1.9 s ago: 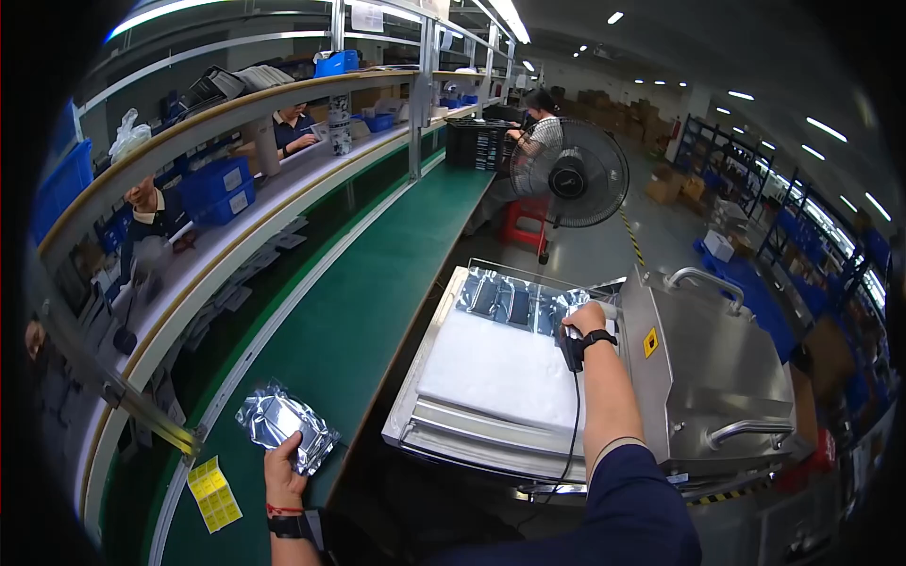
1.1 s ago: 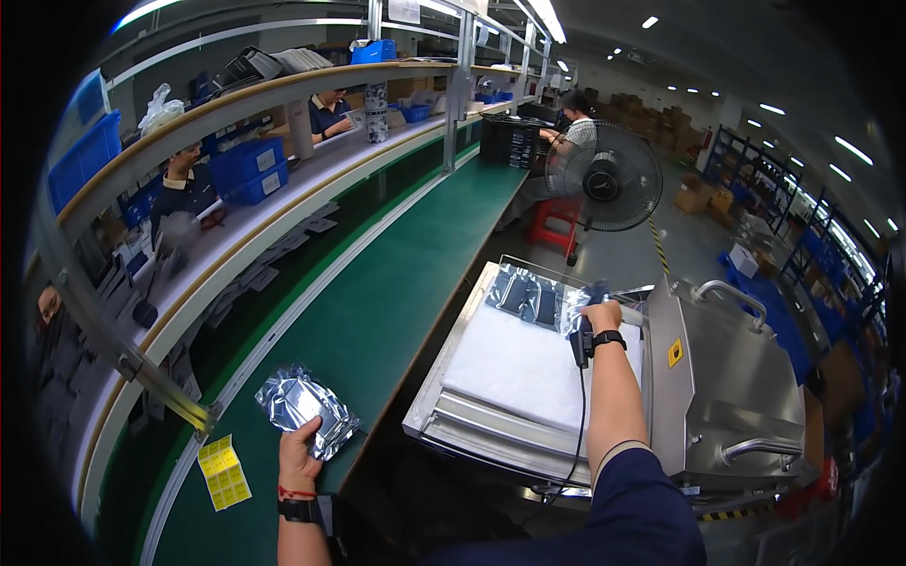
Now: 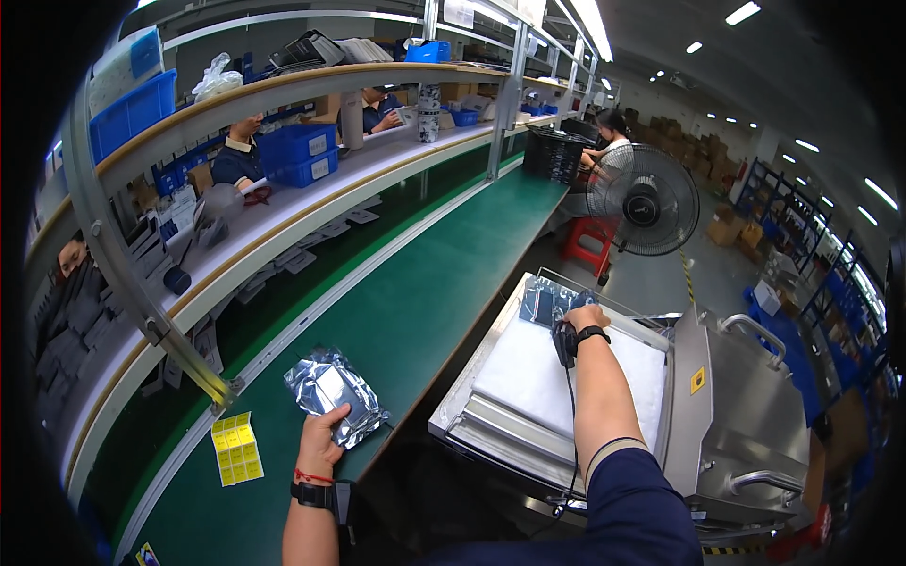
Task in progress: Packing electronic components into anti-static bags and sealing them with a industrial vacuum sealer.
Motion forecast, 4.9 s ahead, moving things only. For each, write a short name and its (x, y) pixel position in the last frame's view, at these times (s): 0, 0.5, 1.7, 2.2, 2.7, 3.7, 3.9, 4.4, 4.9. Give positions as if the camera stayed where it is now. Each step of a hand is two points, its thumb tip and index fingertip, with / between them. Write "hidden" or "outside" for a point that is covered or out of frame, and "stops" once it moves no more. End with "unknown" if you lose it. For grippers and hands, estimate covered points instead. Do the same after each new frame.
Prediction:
stack of sealed silver anti-static bags: (335, 396) (327, 397) (342, 396) (307, 424) (294, 425) (301, 501) (303, 539) outside (210, 497)
small batch of silver anti-static bags: (555, 303) (534, 287) hidden hidden hidden hidden hidden hidden hidden
left hand: (347, 408)/(341, 388) (345, 409)/(339, 390) (319, 395)/(339, 380) (326, 447)/(301, 403) (307, 423)/(298, 410) (242, 479)/(279, 458) (310, 527)/(291, 494) (270, 565)/(257, 543) (210, 481)/(209, 471)
right hand: (565, 320)/(592, 316) (537, 288)/(547, 293) (342, 398)/(354, 365) (314, 446)/(327, 364) (308, 441)/(297, 393) (311, 476)/(287, 453) (301, 521)/(278, 505) (255, 476)/(234, 444) (264, 452)/(259, 434)

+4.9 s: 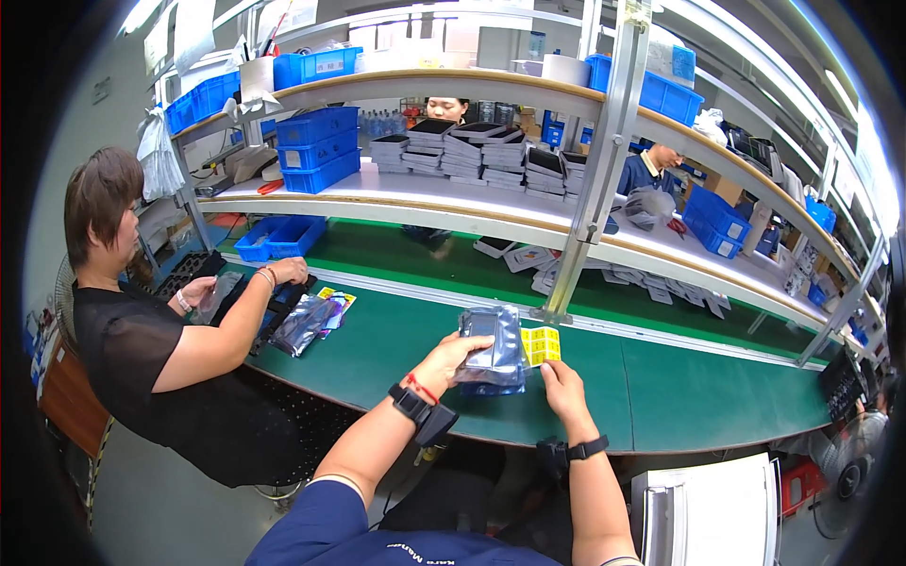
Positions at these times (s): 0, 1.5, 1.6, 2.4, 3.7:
stack of sealed silver anti-static bags: (490, 348) (515, 364) stops
yellow label sheet: (535, 347) (487, 318) stops
left hand: (491, 341)/(494, 336) (507, 360)/(485, 320) (507, 361)/(485, 321) (491, 333)/(470, 314) (490, 335)/(472, 316)
right hand: (539, 372)/(545, 361) (532, 413)/(556, 385) (533, 413)/(558, 385) (537, 416)/(570, 376) (538, 416)/(564, 385)

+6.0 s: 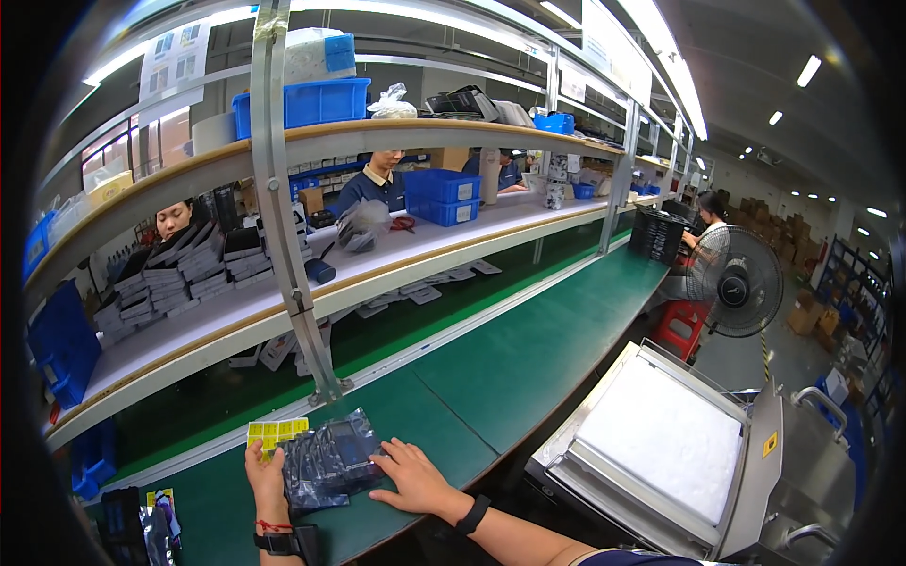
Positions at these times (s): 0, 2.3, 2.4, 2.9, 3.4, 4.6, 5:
stack of sealed silver anti-static bags: (330, 461) (330, 461) (330, 461) (327, 460) (323, 451) (347, 446) (337, 460)
yellow label sheet: (278, 436) (278, 436) (278, 436) (278, 436) (278, 436) (250, 427) (204, 391)
left hand: (279, 453)/(260, 440) (298, 454)/(274, 444) (298, 457)/(271, 445) (302, 453)/(269, 446) (332, 449)/(284, 429) (298, 459)/(274, 433) (239, 397)/(220, 388)

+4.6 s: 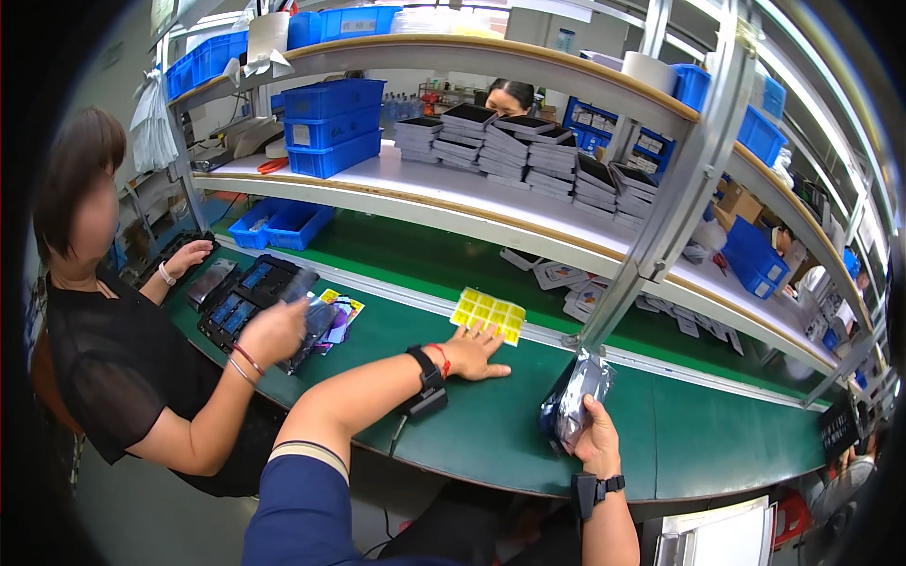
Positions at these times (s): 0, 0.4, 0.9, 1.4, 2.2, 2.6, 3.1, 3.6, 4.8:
stack of sealed silver anti-static bags: (575, 400) (565, 412) (557, 420) (548, 387) (440, 264) (435, 262) (461, 264) (473, 251) (473, 251)
yellow label sheet: (488, 316) (456, 254) hidden hidden hidden hidden hidden hidden hidden
left hand: (508, 372)/(500, 335) (487, 283)/(469, 262) (486, 266)/(483, 245) (532, 322)/(524, 353) (440, 260)/(443, 253) (433, 244)/(437, 235) (449, 258)/(451, 245) (516, 315)/(518, 304) (614, 384)/(618, 383)
right hand: (585, 399)/(576, 389) (572, 412)/(569, 395) (563, 422)/(572, 400) (558, 384)/(566, 369) (587, 490)/(616, 462) (594, 496)/(613, 477) (592, 491)/(611, 472) (593, 479)/(613, 461) (604, 490)/(614, 475)

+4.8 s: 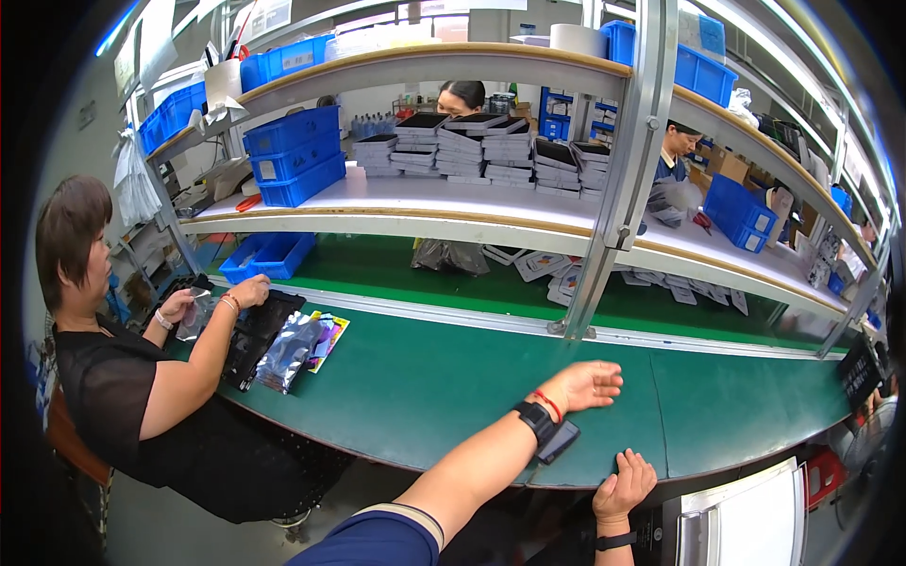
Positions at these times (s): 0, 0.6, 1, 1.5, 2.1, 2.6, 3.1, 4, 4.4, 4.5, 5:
stack of unsealed anti-static bags with components: (287, 352) (287, 352) (287, 352) (287, 352) (287, 352) (287, 352) (299, 344) (310, 345) (304, 349) (306, 349) (302, 356)
left hand: (609, 364)/(614, 363) (635, 436)/(638, 438) (618, 408)/(622, 410) (624, 413)/(629, 416) (633, 408)/(635, 408) (381, 333)/(371, 319) (303, 351)/(274, 354) (316, 361)/(278, 353) (314, 363)/(267, 337) (310, 359)/(265, 338) (304, 358)/(280, 337)
right hand: (612, 475)/(623, 459) (612, 476)/(622, 459) (594, 470)/(608, 452) (616, 486)/(640, 462) (744, 541)/(762, 521) (740, 531)/(752, 507) (745, 540)/(751, 514) (740, 543)/(750, 515) (742, 538)/(751, 514) (741, 534)/(753, 511) (743, 526)/(762, 510)

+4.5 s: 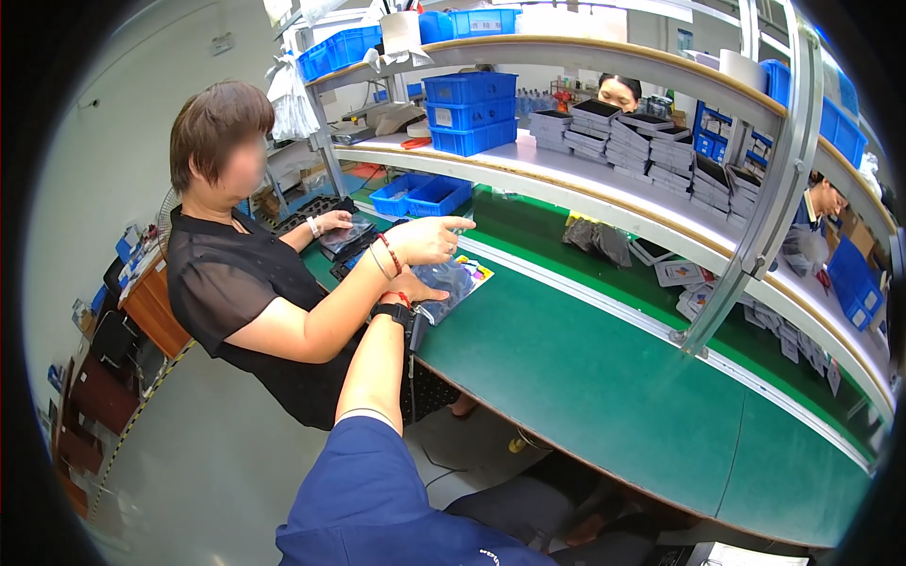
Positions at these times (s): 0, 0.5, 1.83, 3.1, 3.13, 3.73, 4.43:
stack of unsealed anti-static bags with components: (443, 289) (440, 293) (680, 419) (675, 453) (675, 451) (682, 451) (719, 542)
left hand: (444, 299)/(403, 269) (440, 296)/(420, 272) (640, 430)/(663, 389) (654, 427)/(671, 427) (654, 426)/(671, 427) (652, 439)/(673, 425) (702, 549)/(716, 555)
right hand: outside outside (665, 436)/(688, 409) (697, 448)/(700, 444) (697, 449)/(700, 448) (709, 444)/(714, 441) (744, 511)/(746, 500)

